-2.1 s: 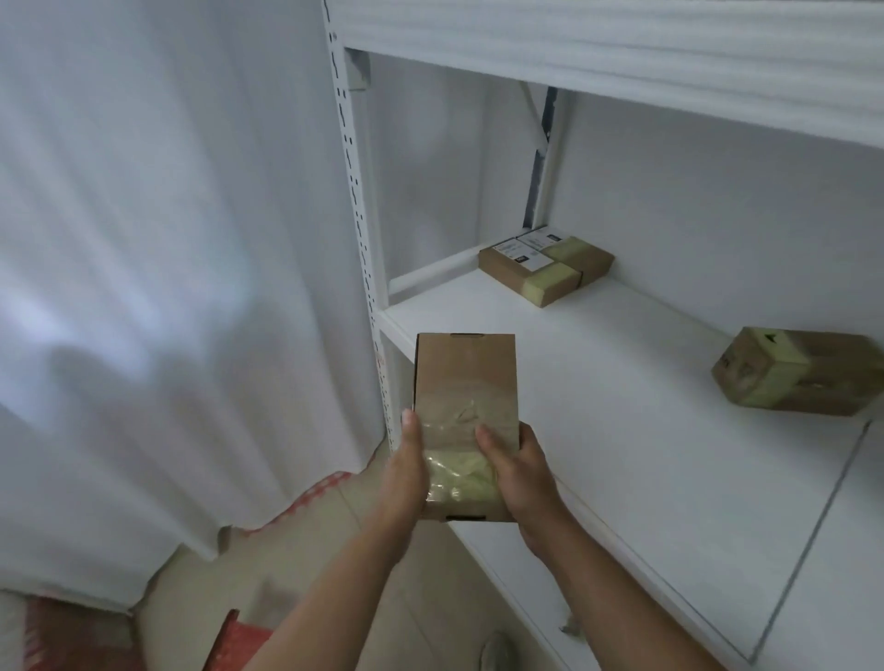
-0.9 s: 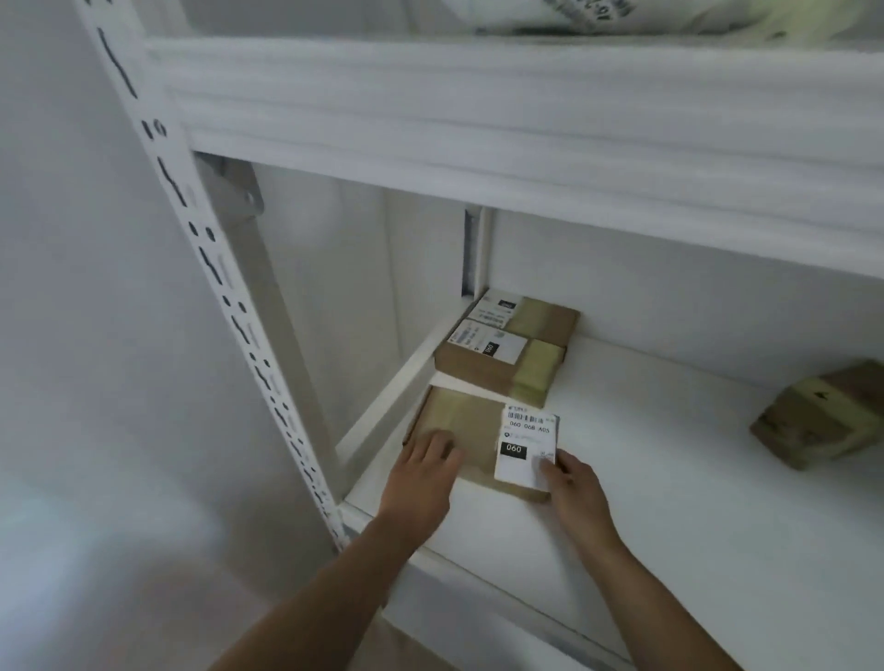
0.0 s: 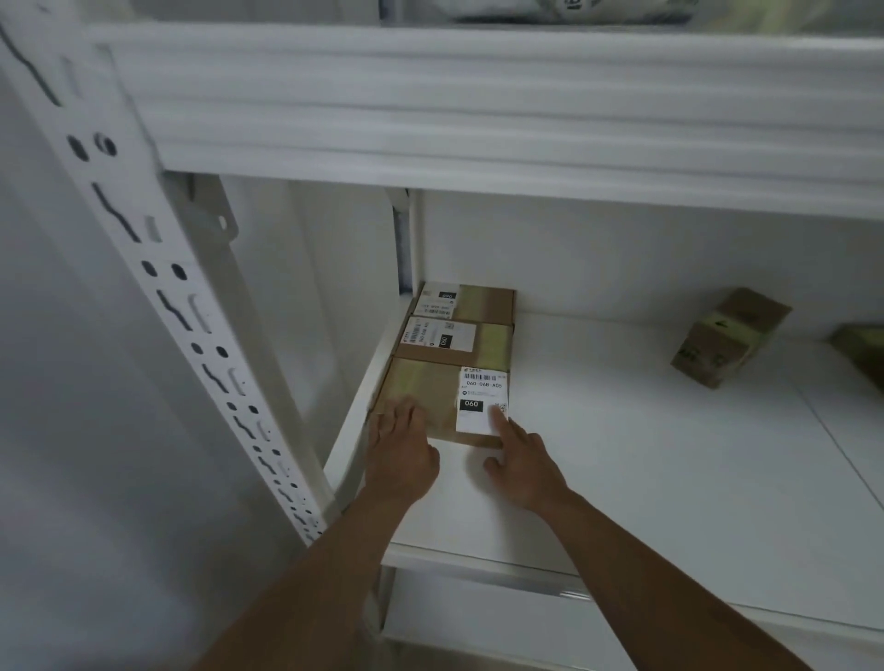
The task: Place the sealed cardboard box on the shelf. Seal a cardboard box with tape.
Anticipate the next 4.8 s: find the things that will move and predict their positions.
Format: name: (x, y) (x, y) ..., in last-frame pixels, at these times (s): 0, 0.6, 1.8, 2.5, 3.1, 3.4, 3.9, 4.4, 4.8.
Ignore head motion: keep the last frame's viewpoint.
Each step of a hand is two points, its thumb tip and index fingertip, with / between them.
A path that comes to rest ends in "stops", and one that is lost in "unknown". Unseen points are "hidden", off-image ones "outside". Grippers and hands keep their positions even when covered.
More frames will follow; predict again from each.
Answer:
flat taped cardboard box with white label: (442, 401) (443, 402) hidden hidden (468, 407) stops
left hand: (423, 443)/(419, 404) (531, 443)/(526, 443) outside outside outside outside outside outside outside
right hand: (489, 458)/(494, 405) (592, 473)/(604, 433) outside outside outside outside outside outside outside

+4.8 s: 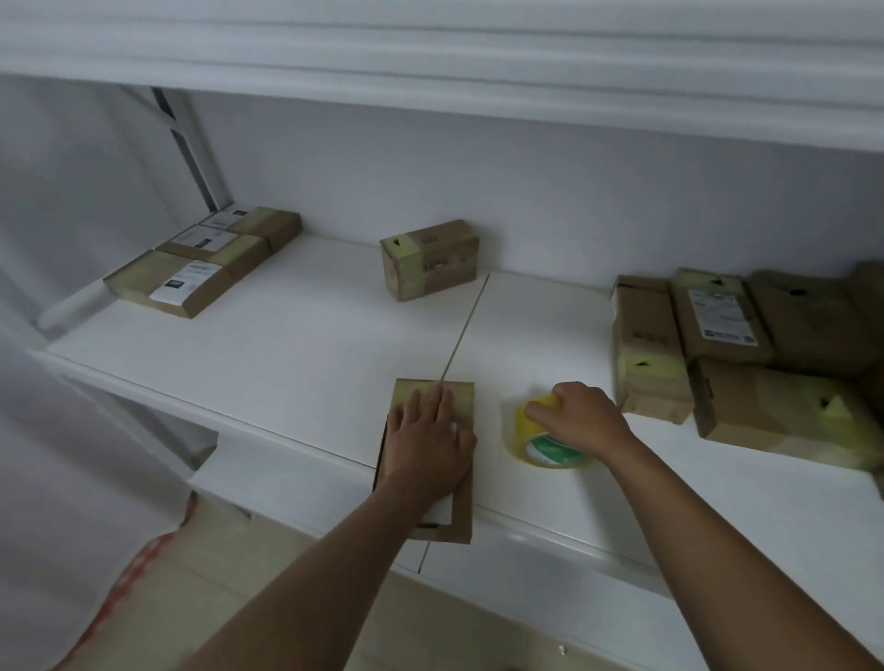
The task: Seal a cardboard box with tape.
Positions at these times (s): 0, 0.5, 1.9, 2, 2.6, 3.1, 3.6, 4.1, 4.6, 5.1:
yellow tape roll: (550, 433) (560, 435) (587, 396) (577, 387) (524, 375) (543, 383) (543, 391) (532, 397) (540, 398) (541, 396)
left hand: (463, 425)/(444, 384) (486, 430)/(490, 381) (509, 372)/(517, 378) (507, 361)/(513, 373) (419, 338)/(419, 350) (406, 350)/(409, 352) (409, 379)/(409, 358) (399, 378)/(406, 374) (407, 378)/(410, 366) (408, 374)/(413, 360)
right hand: (529, 407)/(557, 421) (544, 402)/(580, 423) (608, 365)/(620, 389) (595, 357)/(612, 381) (498, 342)/(528, 361) (496, 350)/(519, 357) (508, 366)/(495, 365) (500, 369)/(484, 376) (501, 373)/(489, 376) (504, 373)/(495, 382)

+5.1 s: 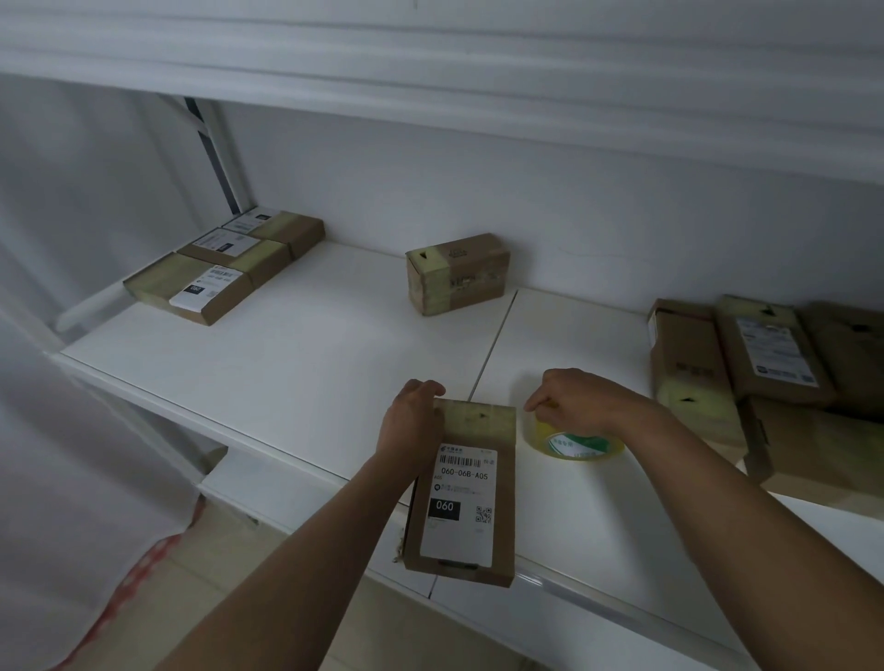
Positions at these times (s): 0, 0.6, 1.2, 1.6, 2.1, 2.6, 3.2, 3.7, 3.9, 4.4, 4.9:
left hand: (434, 400)/(439, 384) (430, 404)/(433, 393) (490, 405)/(483, 376) (502, 409)/(485, 373) (520, 421)/(506, 379) (524, 458)/(511, 383) (525, 456)/(505, 385) (523, 452)/(517, 384) (530, 440)/(508, 379) (533, 435)/(491, 397) (526, 438)/(487, 385)
right hand: (539, 405)/(527, 413) (541, 407)/(547, 414) (536, 406)/(533, 420) (539, 406)/(557, 399) (537, 409)/(552, 394) (550, 398)/(562, 399) (552, 401)/(562, 401) (552, 400)/(562, 402) (555, 400)/(563, 398) (563, 402)/(566, 392) (562, 400)/(575, 413)

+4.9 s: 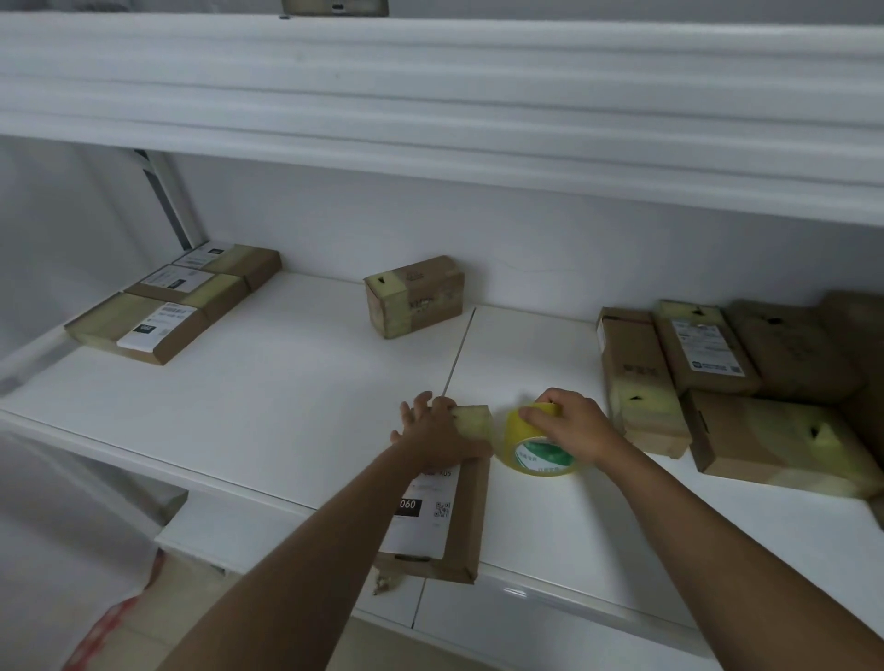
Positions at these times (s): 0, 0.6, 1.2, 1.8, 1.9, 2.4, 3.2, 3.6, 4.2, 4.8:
cardboard box with 060 shipping label: (438, 493) (418, 478) (411, 479) (402, 479) (406, 479) (397, 485) (375, 489) (400, 493) stops
yellow tape roll: (541, 440) (486, 380) (452, 368) (469, 371) (479, 378) (472, 388) (424, 392) (397, 399) (405, 403) (424, 402)
left hand: (491, 448)/(451, 401) (436, 409)/(421, 400) (435, 426)/(377, 378) (428, 419)/(392, 364) (430, 419)/(395, 362) (431, 409)/(411, 358) (395, 430)/(383, 368) (398, 443)/(384, 408) (401, 446)/(382, 414) (432, 447)/(376, 392)
right hand: (521, 408)/(535, 420) (483, 396)/(498, 348) (455, 394)/(461, 371) (485, 387)/(487, 375) (494, 396)/(495, 384) (488, 404)/(491, 388) (432, 412)/(449, 395) (404, 417)/(427, 395) (425, 413)/(436, 394) (417, 416)/(431, 399)

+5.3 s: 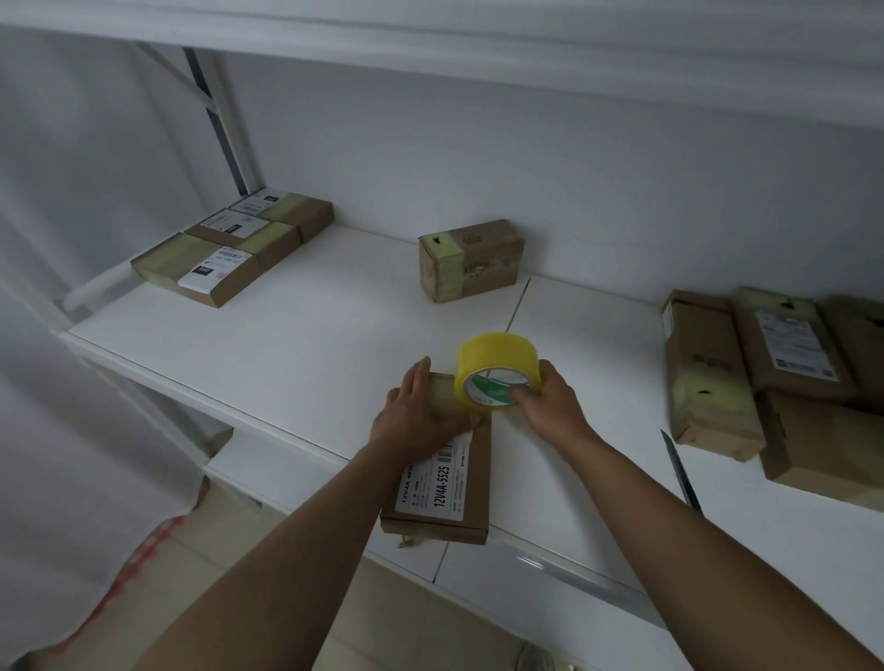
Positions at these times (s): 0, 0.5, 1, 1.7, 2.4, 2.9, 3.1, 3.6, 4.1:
yellow tape roll: (497, 372) (487, 372) (524, 381) (537, 394) (534, 397) (532, 399) (532, 399) (533, 398) (534, 374)
left hand: (482, 417)/(426, 357) (487, 416)/(423, 351) (481, 417)/(422, 355) (483, 414)/(424, 356) (487, 390)/(471, 378) (482, 379)/(464, 380) (483, 379)/(483, 362) (508, 424)/(482, 362) (497, 396)/(474, 351)
right hand: (515, 386)/(520, 373) (483, 386)/(486, 398) (533, 401)/(536, 394) (555, 407)/(559, 406) (550, 411)/(559, 405) (549, 411)/(559, 405) (549, 413)/(559, 406) (552, 410)/(556, 405) (547, 392)/(551, 385)

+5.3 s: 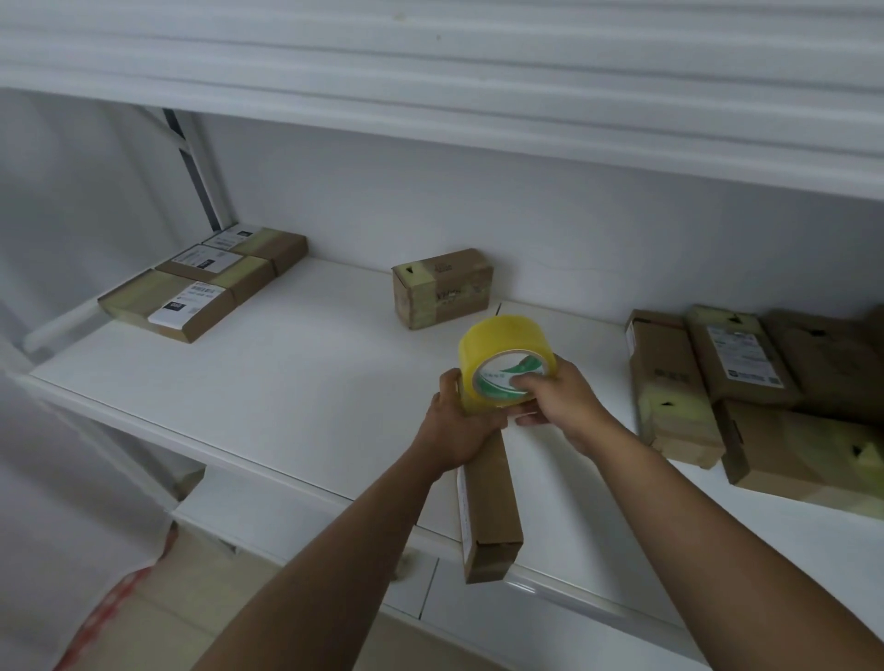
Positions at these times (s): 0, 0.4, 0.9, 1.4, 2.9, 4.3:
cardboard box with 060 shipping label: (486, 480) (488, 481) (486, 486) (484, 485) (453, 492) (430, 486)
yellow tape roll: (507, 362) (528, 367) (534, 371) (531, 373) (470, 401) (492, 401)
left hand: (508, 421)/(471, 379) (516, 414)/(483, 357) (508, 411)/(486, 370) (508, 414)/(483, 385) (434, 450)/(402, 411) (464, 444)/(422, 378)
right hand: (514, 379)/(511, 366) (504, 381)/(505, 378) (528, 383)/(533, 388) (531, 381)/(538, 383) (479, 409)/(495, 389) (480, 418)/(482, 422)

